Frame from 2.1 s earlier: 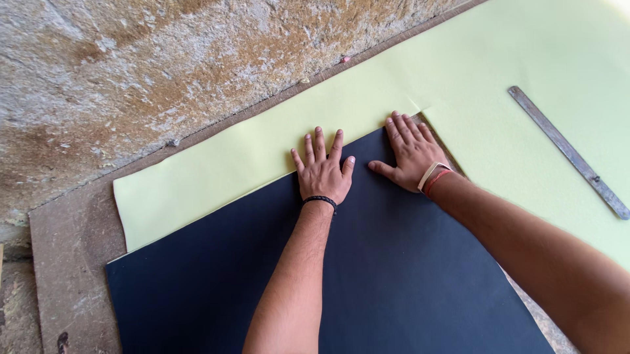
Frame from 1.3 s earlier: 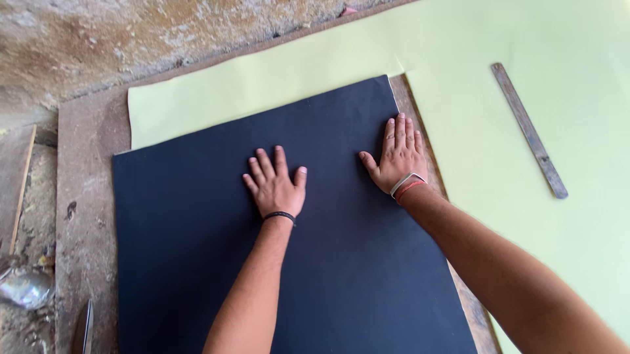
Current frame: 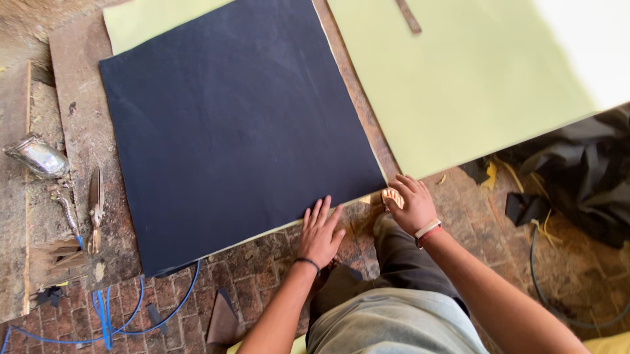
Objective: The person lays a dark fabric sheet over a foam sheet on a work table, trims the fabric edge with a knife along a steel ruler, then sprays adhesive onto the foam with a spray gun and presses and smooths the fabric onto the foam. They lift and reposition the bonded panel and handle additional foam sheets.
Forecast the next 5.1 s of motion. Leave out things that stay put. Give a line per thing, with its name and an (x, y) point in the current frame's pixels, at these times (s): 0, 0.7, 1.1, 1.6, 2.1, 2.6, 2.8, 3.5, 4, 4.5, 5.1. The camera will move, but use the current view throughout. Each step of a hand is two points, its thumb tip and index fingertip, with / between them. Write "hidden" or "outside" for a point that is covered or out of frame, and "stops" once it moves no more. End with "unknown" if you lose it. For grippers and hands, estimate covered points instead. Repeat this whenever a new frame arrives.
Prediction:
long steel ruler blade: (404, 8) outside (381, 94) (373, 158) (383, 187) (422, 234) (379, 195) (260, 225) (249, 226) (249, 216) (237, 233)
thin foam trim strip: hidden hidden hidden hidden hidden hidden hidden (250, 230) (256, 228) (237, 241) (250, 231)
left hand: (344, 229)/(338, 202) (354, 187)/(329, 157) (363, 196)/(350, 163) (376, 199)/(368, 167) (375, 197)/(366, 165) (363, 200)/(362, 178) (339, 218)/(336, 211) (255, 228)/(259, 222) (252, 228)/(258, 226) (252, 243)/(254, 241) (252, 227)/(255, 224)
right hand: (388, 199)/(390, 181) (392, 37)/(400, 29) (399, 136)/(393, 120) (392, 205)/(390, 186) (402, 235)/(397, 213) (439, 280)/(436, 256) (417, 235)/(413, 224) (284, 215)/(277, 214) (297, 212)/(289, 211) (302, 222)/(297, 217) (270, 217)/(262, 218)

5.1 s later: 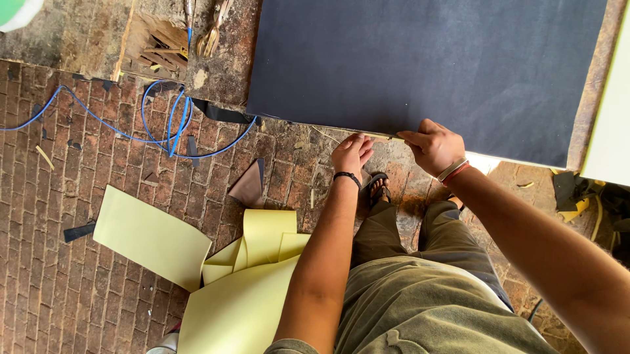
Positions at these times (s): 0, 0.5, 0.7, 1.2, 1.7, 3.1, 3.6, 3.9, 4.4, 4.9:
long steel ruler blade: (364, 132) (384, 139) (375, 138) (405, 146) (440, 154) (601, 227) outside outside outside outside
thin foam trim strip: (356, 135) (358, 137) (361, 138) (361, 144) (368, 147) (394, 165) hidden hidden hidden hidden
left hand: (362, 131)/(364, 130) (363, 136)/(365, 135) (363, 136)/(364, 135) (353, 143)/(354, 142) (341, 145)/(344, 145) (359, 167)/(354, 157) (446, 170)/(449, 161) (507, 181)/(514, 148) (471, 149)/(462, 119) (423, 76)/(407, 44)
right hand: (405, 135)/(396, 131) (419, 140)/(412, 135) (412, 138)/(401, 132) (449, 150)/(438, 143) (490, 163)/(475, 153) (626, 235)/(625, 231) outside outside (526, 129)/(521, 110) (463, 94)/(468, 48)

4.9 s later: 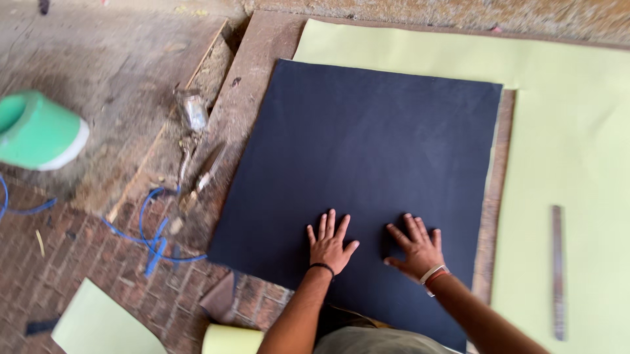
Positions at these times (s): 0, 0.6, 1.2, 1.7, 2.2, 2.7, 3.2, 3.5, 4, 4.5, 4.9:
dark fabric-faced foam panel: (364, 182) (364, 182) (364, 182) (364, 182) (364, 182) (352, 216) outside outside outside outside outside
left hand: (357, 243)/(346, 215) (335, 139)/(328, 117) (352, 181)/(349, 156) (350, 314)/(362, 287) (295, 263)/(303, 276) (300, 270)/(315, 263) outside outside outside outside outside
right hand: (387, 263)/(390, 225) (379, 194)/(412, 164) (380, 189)/(411, 166) (393, 307)/(423, 295) (373, 313)/(393, 318) outside outside outside outside outside outside

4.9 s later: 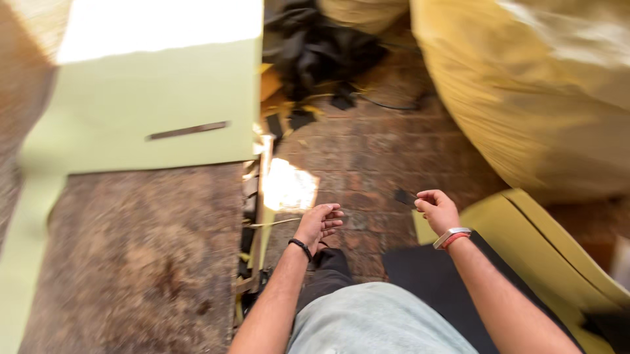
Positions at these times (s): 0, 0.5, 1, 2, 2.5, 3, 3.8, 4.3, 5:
long steel ruler blade: (187, 131) (187, 131) (179, 133) (144, 170) (105, 198) (94, 246) (95, 242) (95, 242) (99, 248)
large pale yellow foam sheet: (157, 74) (157, 74) (144, 55) (105, 122) (113, 158) (121, 182) (121, 182) (11, 213) (127, 189)
left hand: (328, 205)/(337, 206) (197, 210)/(204, 207) (174, 164)/(177, 171) (113, 291)/(121, 295) (117, 314)/(125, 317) (82, 328)/(85, 327) outside outside (177, 273)/(169, 273)
right hand: (416, 198)/(416, 193) (266, 162)/(267, 158) (234, 144)/(228, 133) (193, 174)/(190, 173) (162, 198)/(158, 199) (122, 230)/(140, 239) (124, 224)/(145, 235) (121, 226)/(140, 237) (118, 237)/(130, 245)

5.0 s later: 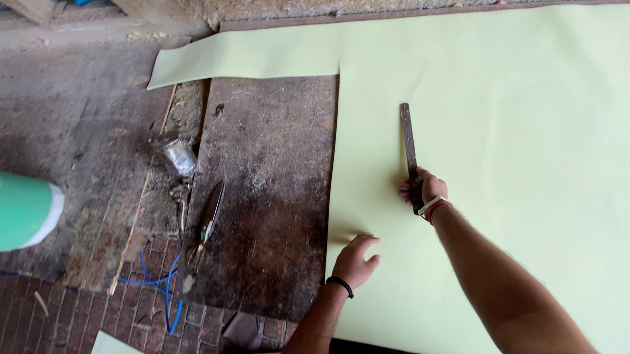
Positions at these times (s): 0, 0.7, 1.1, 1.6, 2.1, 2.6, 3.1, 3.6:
long steel ruler blade: (411, 157) (499, 175) stops
left hand: (376, 256)/(376, 239) (379, 327)/(364, 312) outside outside outside outside outside outside
right hand: (420, 167)/(409, 180) (440, 214)/(448, 190) (320, 324)/(314, 318) outside outside outside outside outside

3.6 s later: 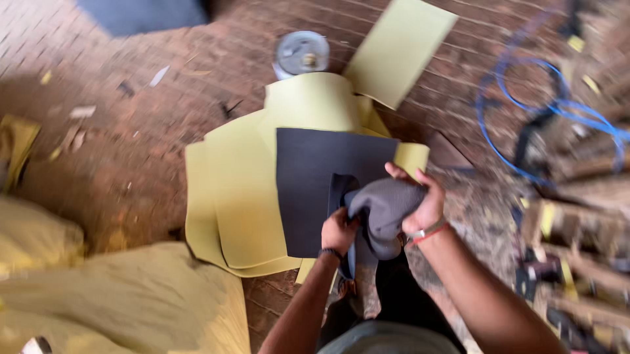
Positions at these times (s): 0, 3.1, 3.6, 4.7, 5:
loose dark fabric sheet: (379, 208) hidden outside outside outside

